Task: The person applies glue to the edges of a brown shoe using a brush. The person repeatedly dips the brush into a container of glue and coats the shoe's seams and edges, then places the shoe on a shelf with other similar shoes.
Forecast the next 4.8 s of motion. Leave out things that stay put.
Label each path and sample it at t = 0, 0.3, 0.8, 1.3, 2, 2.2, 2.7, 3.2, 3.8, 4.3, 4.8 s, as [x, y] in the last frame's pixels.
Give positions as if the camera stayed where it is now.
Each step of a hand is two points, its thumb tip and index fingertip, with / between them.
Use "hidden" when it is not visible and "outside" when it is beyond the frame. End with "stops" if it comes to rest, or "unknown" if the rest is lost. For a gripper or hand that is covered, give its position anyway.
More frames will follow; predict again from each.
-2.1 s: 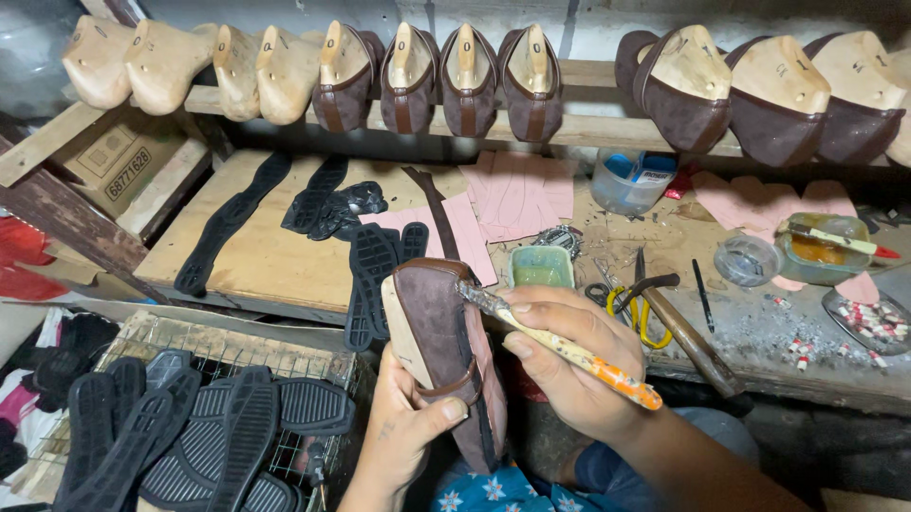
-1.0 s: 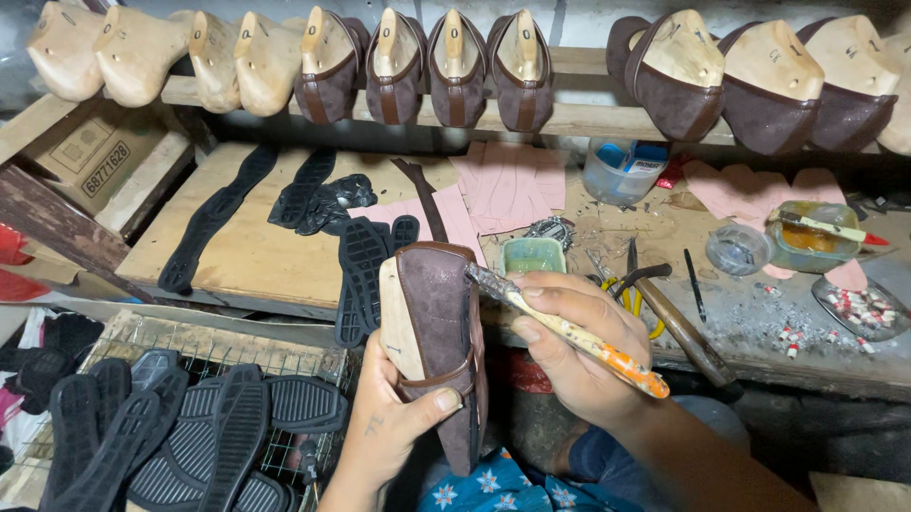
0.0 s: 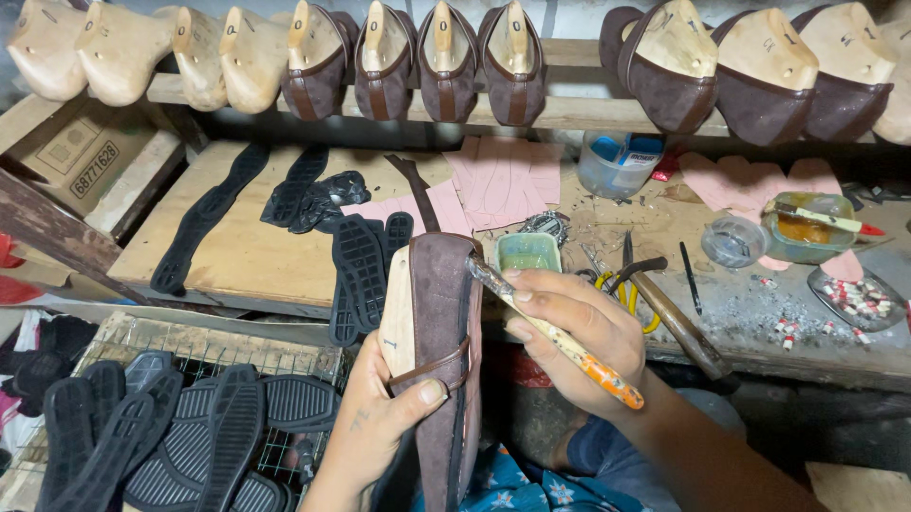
orange-handled glue brush: [555, 333] [554, 335] [560, 347] [567, 322] [556, 339] [552, 344] [547, 359] [558, 353] [555, 368] [568, 362] [568, 355]
left hand: [437, 384]/[424, 327] [437, 380]/[431, 329] [437, 383]/[435, 335] [443, 393]/[427, 338] [438, 389]/[421, 338] [438, 388]/[423, 339] [435, 385]/[427, 339] [436, 389]/[436, 342] [438, 385]/[434, 339] [443, 390]/[444, 342] [442, 390]/[448, 345]
right hand: [518, 328]/[530, 296] [516, 331]/[528, 301] [521, 343]/[531, 312] [530, 315]/[540, 291] [519, 333]/[526, 307] [516, 339]/[523, 313] [510, 357]/[518, 329] [523, 352]/[527, 327] [516, 370]/[519, 347] [528, 368]/[526, 351] [526, 363]/[523, 343]

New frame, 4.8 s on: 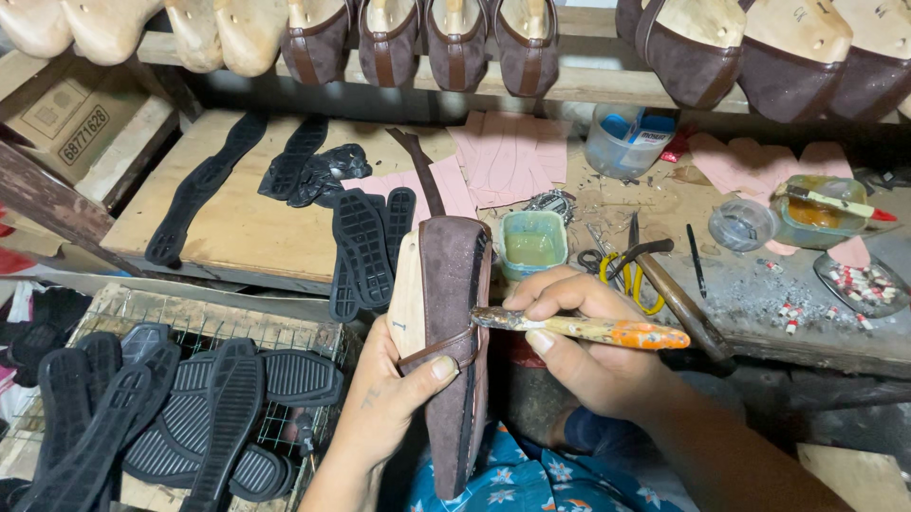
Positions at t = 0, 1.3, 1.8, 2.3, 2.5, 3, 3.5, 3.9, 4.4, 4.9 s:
orange-handled glue brush: [581, 327] [564, 316] [516, 395] [524, 336] [620, 237] [576, 271] [571, 289] stops
brown strapped shoe on wooden last: [443, 348] [456, 356] [444, 317] [459, 343] [446, 366] [414, 386] [416, 397] [423, 400] [431, 392] [580, 153]
left hand: [452, 361]/[455, 317] [413, 364]/[458, 291] [406, 280]/[450, 253] [428, 299]/[472, 279] [413, 319]/[469, 318] [381, 345]/[448, 363] [387, 345]/[449, 360] [390, 344]/[450, 356] [409, 367]/[472, 374] [453, 242]/[470, 231]
right hand: [537, 336]/[535, 315] [524, 314]/[529, 287] [500, 399]/[482, 373] [505, 348]/[499, 329] [582, 245]/[583, 235] [568, 287]/[592, 245] [561, 295]/[575, 261] [559, 303]/[548, 236] [565, 436]/[518, 327] [651, 235]/[645, 184]

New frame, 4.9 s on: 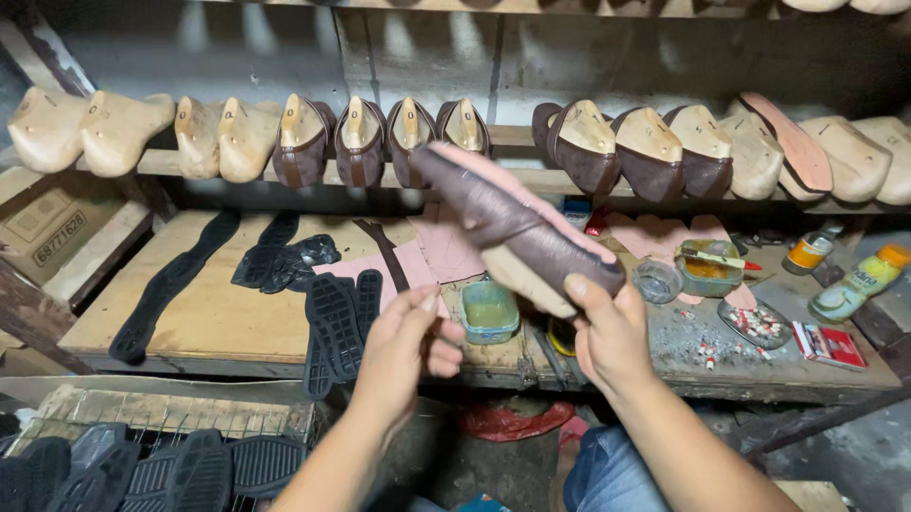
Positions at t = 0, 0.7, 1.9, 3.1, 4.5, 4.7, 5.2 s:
brown strapped shoe on wooden last: [520, 230] [540, 135] [512, 142] [516, 150] stops
left hand: [427, 304]/[440, 296] [497, 158]/[459, 134] [477, 153]/[436, 133] [476, 158]/[433, 141] stops
right hand: [574, 284]/[567, 249] [539, 163]/[585, 137] [524, 189]/[541, 135] [907, 148]/outside outside [860, 142]/[890, 125] [884, 139]/[898, 153]

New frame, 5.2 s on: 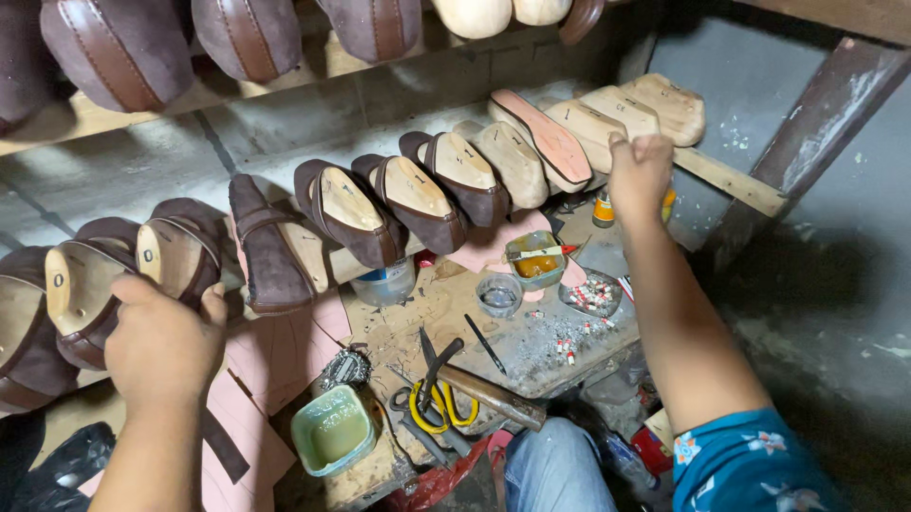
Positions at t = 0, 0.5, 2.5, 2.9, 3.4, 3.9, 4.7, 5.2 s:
bare wooden shoe last: [508, 162] [508, 162] [508, 162] [506, 153] [519, 149] [525, 149] [646, 214] [611, 239]
right hand: [610, 129]/[625, 136] [587, 135]/[574, 139] [655, 64]/[650, 61] [508, 166]/[538, 143] [537, 154]/[564, 138] [493, 169]/[512, 147] [704, 254]/[678, 238] [633, 238]/[630, 245]

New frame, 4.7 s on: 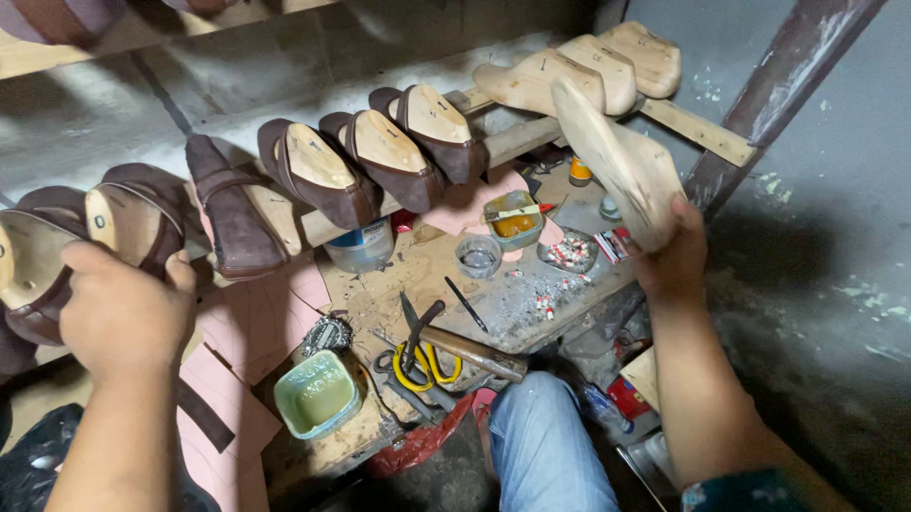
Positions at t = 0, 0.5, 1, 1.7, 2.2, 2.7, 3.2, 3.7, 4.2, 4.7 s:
brown strapped shoe on wooden last: [317, 171] [317, 171] [317, 171] [317, 171] [317, 171] [317, 171] [317, 171] [364, 149] [407, 276] outside
brown strapped shoe on wooden last: [384, 159] [384, 159] [384, 159] [384, 159] [384, 159] [378, 151] [428, 119] [449, 137] stops
brown strapped shoe on wooden last: [431, 131] [431, 131] [431, 131] [432, 128] [493, 104] [504, 115] stops
bare wooden shoe last: [621, 165] [588, 194] [557, 178] [553, 188] stops
left hand: [180, 263]/[90, 271] [186, 263]/[93, 278] [193, 259]/[100, 272] [190, 257]/[104, 265] [187, 257]/[105, 265] [183, 260]/[98, 268] [181, 258]/[97, 265] [182, 253]/[94, 253] [132, 371]/[158, 358] outside
right hand: [675, 201]/[650, 188] [608, 192]/[605, 199] [560, 177]/[576, 173] [459, 142]/[474, 116] [504, 103]/[526, 88] [383, 182]/[405, 135] [402, 155]/[426, 100] [363, 194]/[395, 148] [526, 277]/[491, 253] [383, 391]/[384, 377]

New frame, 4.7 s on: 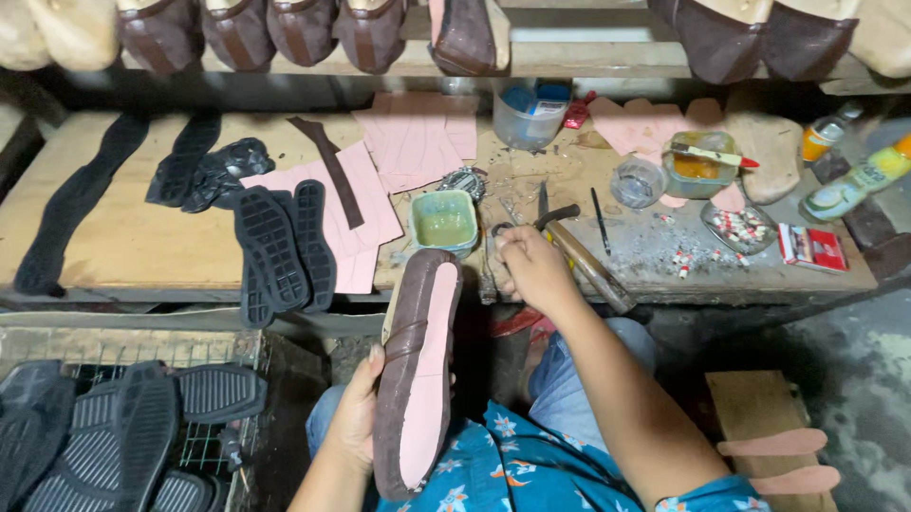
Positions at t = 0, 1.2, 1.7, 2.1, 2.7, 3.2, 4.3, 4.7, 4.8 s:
orange-handled glue brush: [487, 263] [452, 204] [504, 196] [513, 238] [513, 300] [532, 288] [521, 314] [535, 319] [541, 312]
brown strapped shoe on wooden last: [417, 373] [360, 355] [361, 359] [374, 365] [407, 354] [401, 354] stops
left hand: [377, 347]/[430, 348] [286, 341]/[364, 318] [284, 344]/[371, 325] [308, 351]/[363, 314] [356, 353]/[372, 299] [361, 365]/[361, 298] [361, 370]/[349, 304] [366, 371]/[351, 304] [369, 373]/[354, 305]
right hand: [496, 247]/[498, 240] [437, 219]/[446, 206] [472, 205]/[482, 210] [507, 220]/[498, 231] [463, 299]/[469, 275] [478, 293]/[482, 270] [466, 322]/[470, 299] [476, 325]/[480, 300] [482, 316]/[488, 293]

